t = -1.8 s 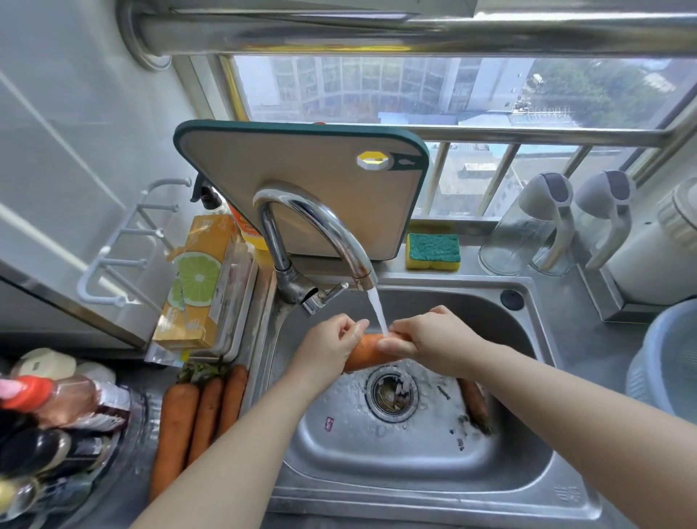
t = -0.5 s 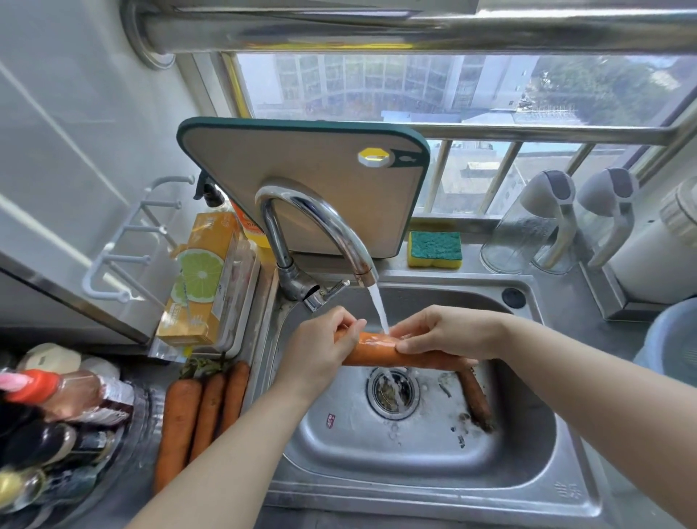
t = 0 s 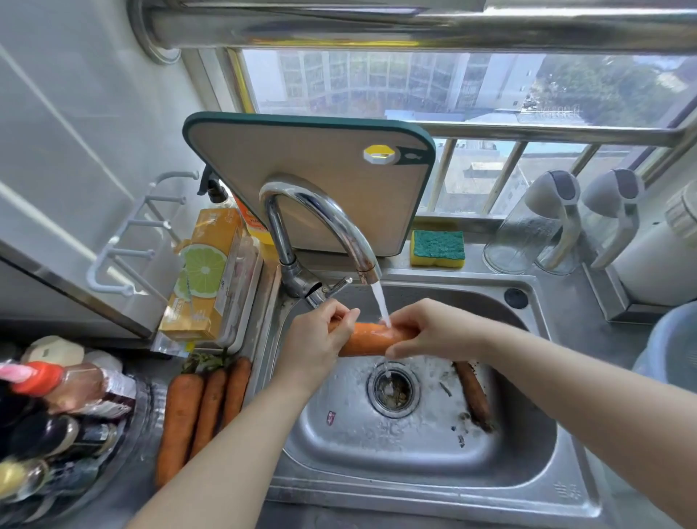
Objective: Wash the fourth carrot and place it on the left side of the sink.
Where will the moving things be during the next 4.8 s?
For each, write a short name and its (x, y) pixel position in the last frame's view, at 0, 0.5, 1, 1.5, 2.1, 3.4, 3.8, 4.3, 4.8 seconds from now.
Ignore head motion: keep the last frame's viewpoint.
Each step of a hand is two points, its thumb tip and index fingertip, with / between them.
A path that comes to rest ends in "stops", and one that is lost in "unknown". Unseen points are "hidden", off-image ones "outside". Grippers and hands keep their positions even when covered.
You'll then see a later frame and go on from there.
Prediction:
large orange carrot: (390, 340) (413, 359) (411, 345) (416, 342) (424, 339) (433, 344) (430, 346) (427, 340) (438, 357)
left hand: (358, 310)/(352, 327) (366, 323)/(364, 332) (381, 323)/(384, 354) (397, 358)/(389, 339) (400, 323)/(405, 347) (385, 314)/(397, 334) (399, 339)/(396, 315) (363, 304)/(382, 314) (405, 332)/(420, 318)
right hand: (384, 352)/(393, 350) (372, 335)/(398, 378) (406, 364)/(419, 339) (394, 356)/(412, 344) (425, 354)/(434, 336) (437, 345)/(438, 342) (438, 360)/(435, 355) (401, 354)/(431, 340) (429, 376)/(422, 362)

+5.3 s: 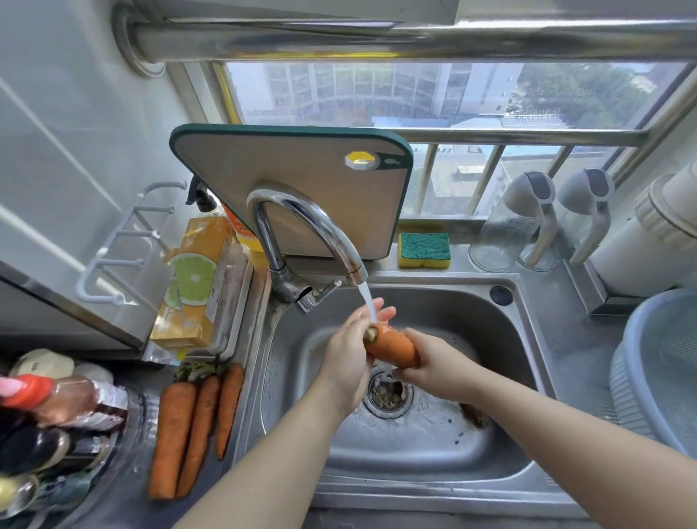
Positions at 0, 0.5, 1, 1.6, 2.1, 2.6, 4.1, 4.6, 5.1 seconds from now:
large orange carrot: (407, 353) (407, 355) (407, 342) (417, 335) (383, 356) (361, 356) (361, 379) (348, 388) (342, 381)
left hand: (369, 316)/(386, 303) (389, 336)/(393, 316) (359, 318)/(373, 313) (376, 345)/(384, 327) (367, 371)/(369, 335) (370, 361)/(372, 338) (390, 348)/(382, 352) (369, 314)/(380, 364) (364, 312)/(376, 348)
right hand: (392, 373)/(393, 353) (394, 376)/(388, 353) (412, 358)/(398, 334) (420, 354)/(404, 336) (378, 388)/(404, 363) (363, 356)/(378, 370) (392, 306)/(388, 306) (372, 317)/(380, 317) (369, 326)/(373, 318)

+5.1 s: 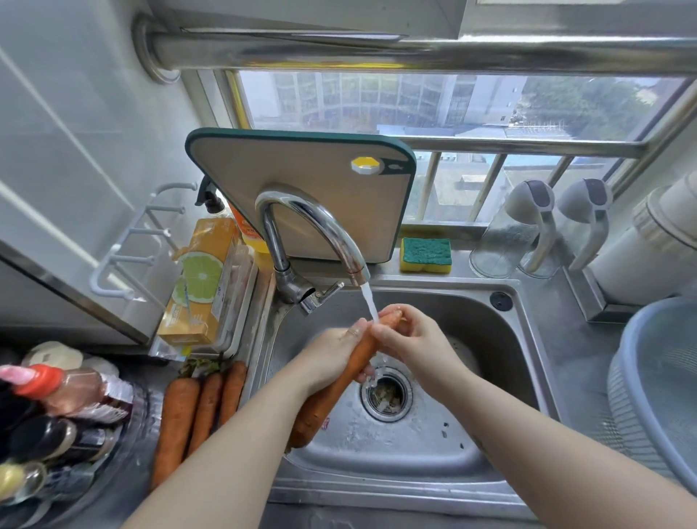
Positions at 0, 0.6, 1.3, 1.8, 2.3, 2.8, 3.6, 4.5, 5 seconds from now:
large orange carrot: (343, 380) (346, 376) (352, 370) (351, 369) (351, 377) (359, 360) (356, 368) (367, 377) (372, 381)
left hand: (366, 313)/(377, 348) (366, 314)/(376, 348) (368, 310)/(374, 344) (367, 309)/(371, 344) (371, 311)/(385, 352) (401, 326)/(399, 335) (377, 311)/(391, 346) (381, 332)/(388, 329) (383, 337)/(387, 329)
right hand: (370, 326)/(374, 318) (381, 334)/(374, 313) (375, 328)/(378, 324) (385, 329)/(376, 322) (385, 300)/(379, 320) (395, 296)/(394, 312) (382, 319)/(384, 314) (369, 322)/(364, 303) (364, 335)/(357, 331)

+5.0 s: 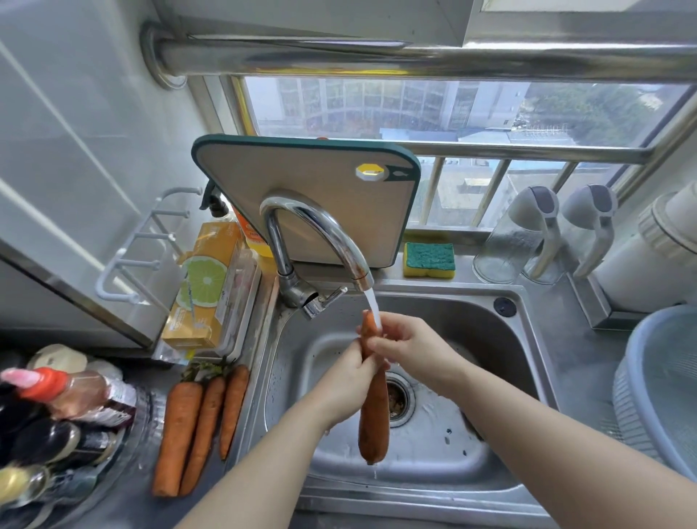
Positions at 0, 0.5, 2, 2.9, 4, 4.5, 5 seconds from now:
large orange carrot: (375, 387) (389, 394) (382, 354) (389, 353) (425, 358) (373, 351) (366, 335)
left hand: (386, 343)/(391, 334) (397, 346)/(401, 334) (319, 303)/(351, 313) (364, 317)/(382, 326) (351, 309)/(378, 317) (381, 334)/(368, 326) (330, 307)/(355, 310)
right hand: (367, 340)/(360, 337) (372, 316)/(371, 337) (401, 400)/(405, 379) (394, 388)/(404, 381) (442, 391)/(442, 394) (379, 342)/(381, 370) (396, 328)/(393, 334)

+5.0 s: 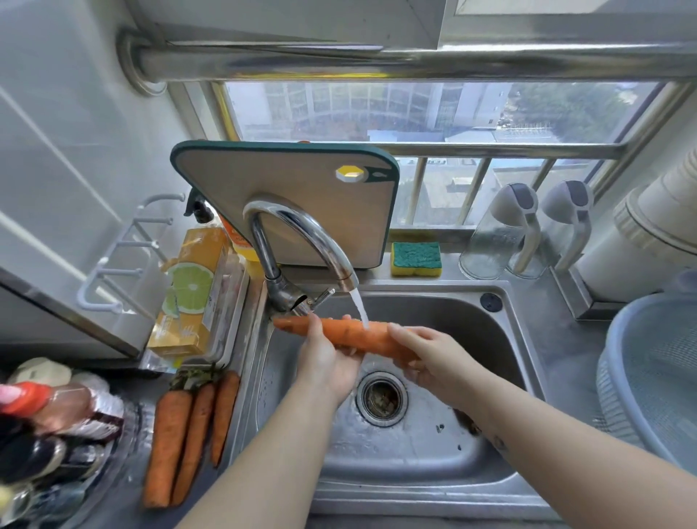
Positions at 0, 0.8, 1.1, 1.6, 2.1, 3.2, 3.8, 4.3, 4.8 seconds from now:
large orange carrot: (354, 335) (361, 351) (350, 364) (359, 352) (354, 369) (348, 360) (356, 370) (381, 363) (408, 363)
left hand: (318, 308)/(342, 311) (381, 356)/(375, 340) (372, 361)/(380, 342) (371, 355)/(363, 332) (376, 356)/(364, 330) (374, 345)/(363, 327) (387, 363)/(381, 344) (375, 340)/(361, 322) (377, 320)/(368, 315)
right hand: (383, 326)/(380, 333) (351, 309)/(349, 327) (344, 318)/(335, 319) (364, 307)/(349, 318) (347, 348)/(350, 313) (351, 329)/(348, 312) (347, 324)/(336, 333) (373, 338)/(361, 318) (388, 379)/(385, 359)

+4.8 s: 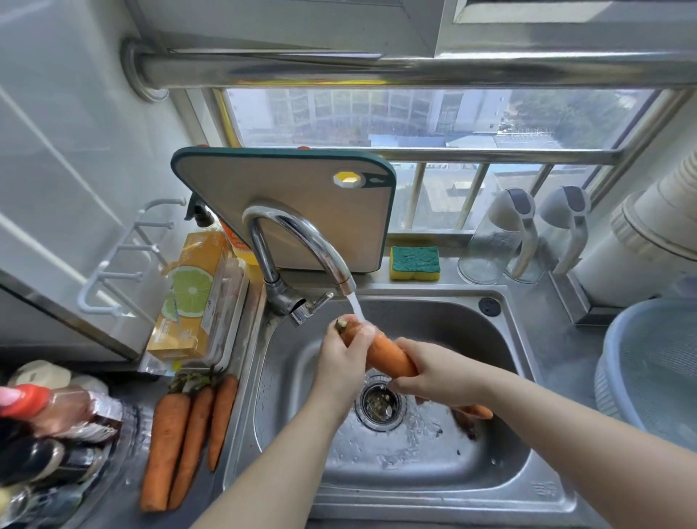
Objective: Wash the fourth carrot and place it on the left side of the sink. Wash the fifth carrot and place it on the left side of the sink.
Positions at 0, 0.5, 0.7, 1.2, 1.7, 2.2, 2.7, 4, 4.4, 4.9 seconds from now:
large orange carrot: (405, 368) (423, 381) (391, 354) (392, 351) (379, 340) (350, 339) (355, 364) (339, 364) (231, 401) (218, 408)
left hand: (375, 324)/(366, 319) (362, 314)/(372, 317) (354, 310)/(352, 309) (349, 313)/(357, 318) (379, 317)/(326, 294) (301, 339)/(314, 348) (359, 376)/(367, 359) (349, 386)/(346, 360) (238, 422)/(224, 387) (215, 431)/(211, 386)
right hand: (386, 383)/(383, 363) (400, 403)/(402, 391) (397, 365)/(393, 353) (388, 373)/(390, 357) (389, 354)/(387, 344) (369, 333)/(372, 325) (342, 305)/(338, 335) (334, 324)/(323, 308) (246, 361)/(245, 351) (225, 393)/(226, 383)

